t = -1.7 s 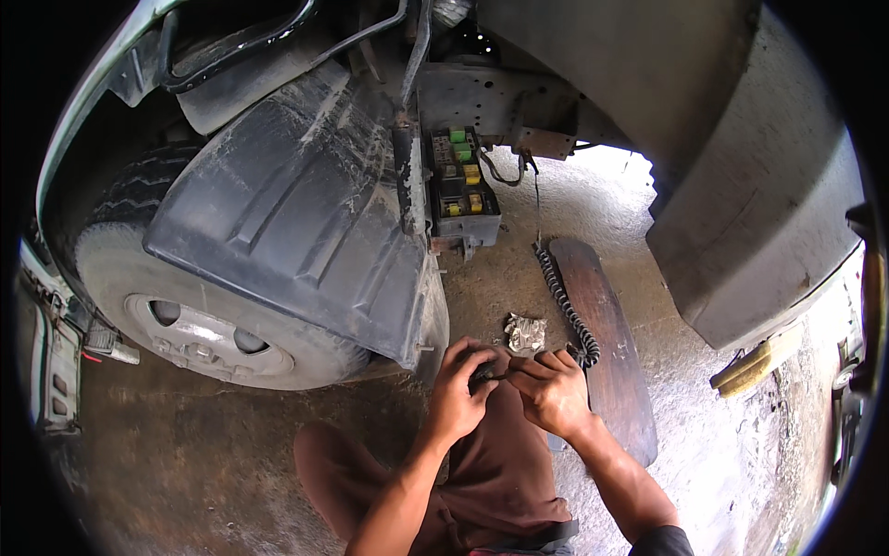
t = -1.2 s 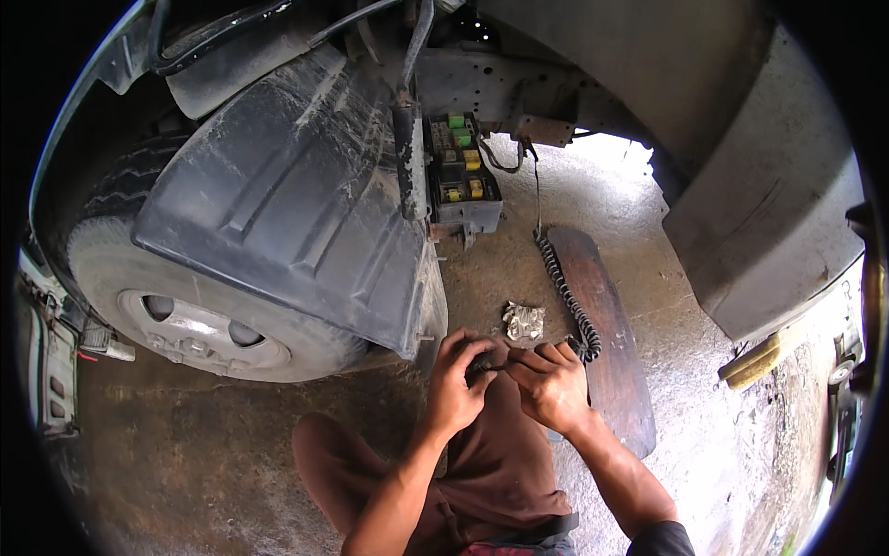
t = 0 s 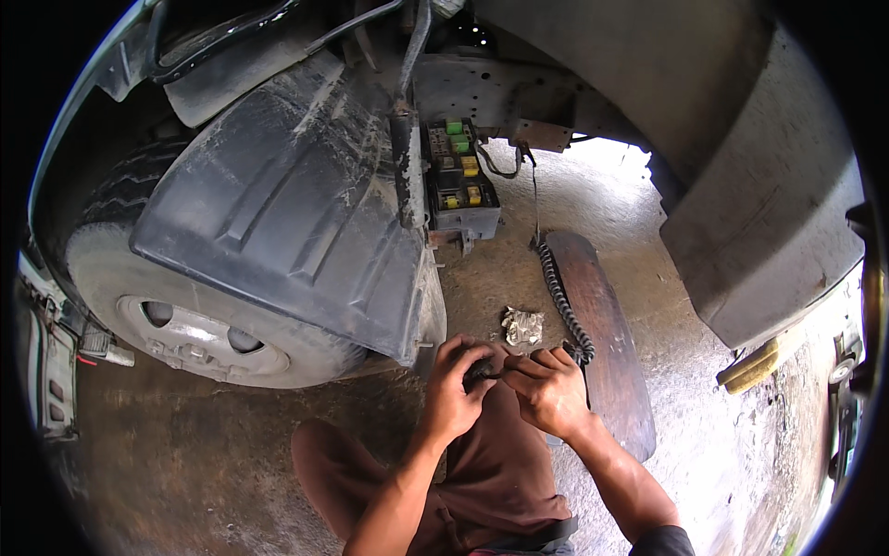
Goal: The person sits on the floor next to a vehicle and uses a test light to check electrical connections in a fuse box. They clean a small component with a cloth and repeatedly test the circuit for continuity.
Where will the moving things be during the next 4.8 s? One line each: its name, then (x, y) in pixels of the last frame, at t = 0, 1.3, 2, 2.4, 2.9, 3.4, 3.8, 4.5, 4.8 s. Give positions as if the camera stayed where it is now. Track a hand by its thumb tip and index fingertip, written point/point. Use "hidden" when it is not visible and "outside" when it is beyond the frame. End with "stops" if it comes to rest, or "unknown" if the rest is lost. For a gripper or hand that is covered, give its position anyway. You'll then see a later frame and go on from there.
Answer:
small black relay: (481, 370) (471, 373) (458, 370) (471, 373) stops
test light with coiled cord: (549, 363) (560, 362) (549, 313) (544, 389) (543, 369) stops
left hand: (490, 381)/(486, 351) (488, 380)/(481, 354) (475, 375)/(467, 351) (486, 382)/(482, 353) stops
right hand: (520, 386)/(507, 376) (529, 372)/(519, 363) (523, 319)/(504, 298) (515, 397)/(506, 375) (515, 388)/(500, 371) (514, 391)/(498, 370) (515, 392)/(497, 370) (513, 386)/(494, 369) (511, 382)/(495, 367)

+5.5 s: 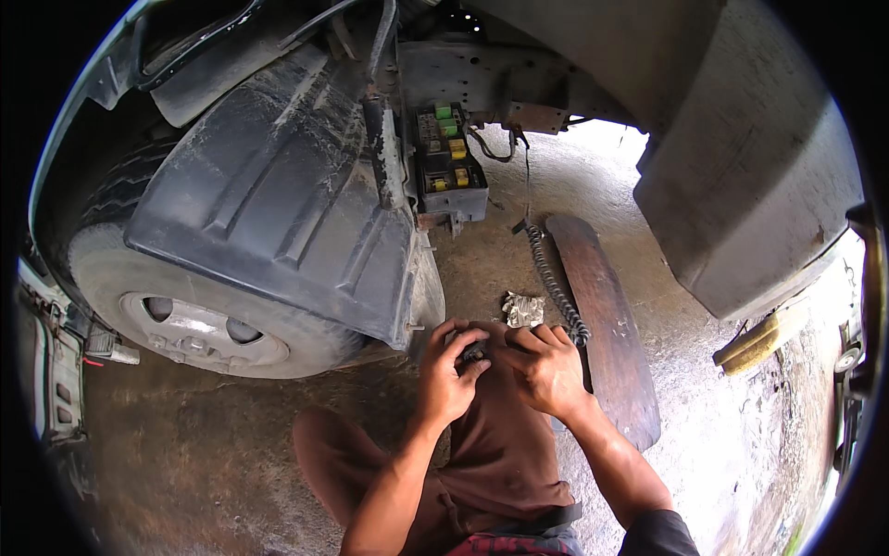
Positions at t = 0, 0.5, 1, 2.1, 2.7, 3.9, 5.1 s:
test light with coiled cord: (543, 347) (546, 349) (543, 348) (539, 363) (540, 366) (534, 361) (537, 356)
right hand: (514, 370)/(495, 347) (521, 369)/(502, 352) (518, 366)/(497, 354) (492, 367)/(497, 350) (495, 367)/(500, 362) (487, 372)/(489, 358) (490, 382)/(490, 368)

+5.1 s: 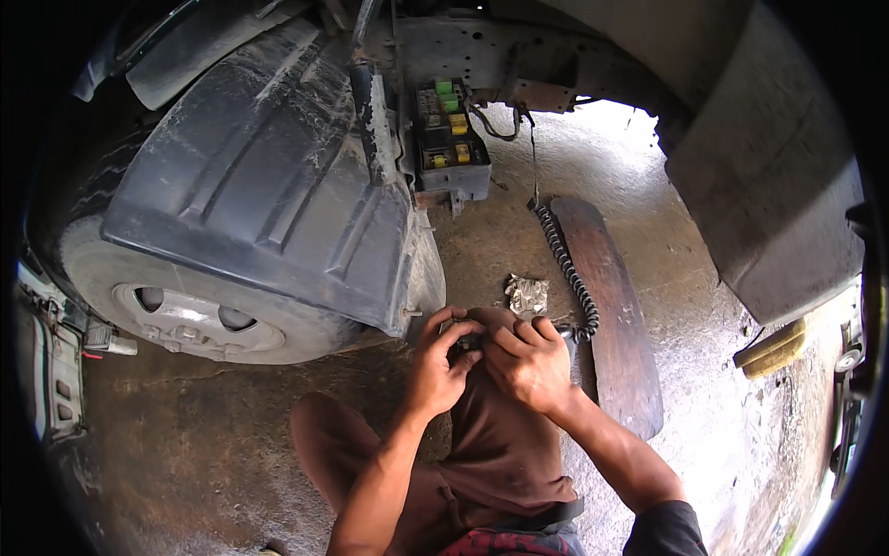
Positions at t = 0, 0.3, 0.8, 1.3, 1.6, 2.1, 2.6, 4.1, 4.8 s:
small black relay: (468, 345) (467, 340) (467, 341) (458, 338) (471, 352) (474, 367) (477, 367) (476, 358) (473, 356)
left hand: (478, 356)/(479, 331) (477, 352)/(479, 326) (479, 352)/(478, 326) (476, 349)/(473, 322) (461, 358)/(467, 330) (476, 366)/(480, 340) (483, 372)/(485, 349) stops
right hand: (491, 365)/(491, 351) (492, 361)/(490, 348) (494, 363)/(488, 349) (501, 355)/(498, 337) (510, 352)/(513, 336) (506, 357)/(503, 340) stops

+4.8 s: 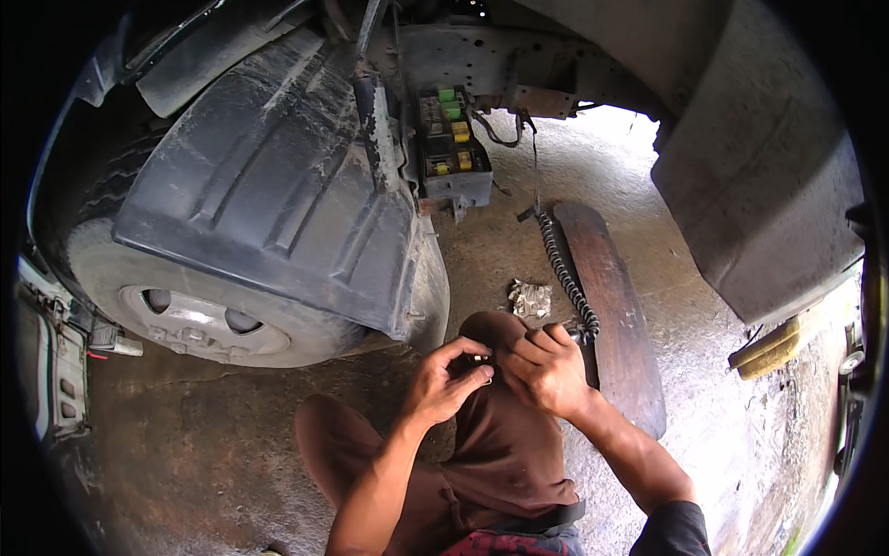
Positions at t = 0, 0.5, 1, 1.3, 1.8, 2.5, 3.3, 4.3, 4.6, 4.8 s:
left hand: (491, 370)/(487, 356) (492, 370)/(489, 357) (477, 380)/(480, 348) (478, 384)/(487, 355) (479, 382)/(488, 359) (482, 370)/(486, 353) stops

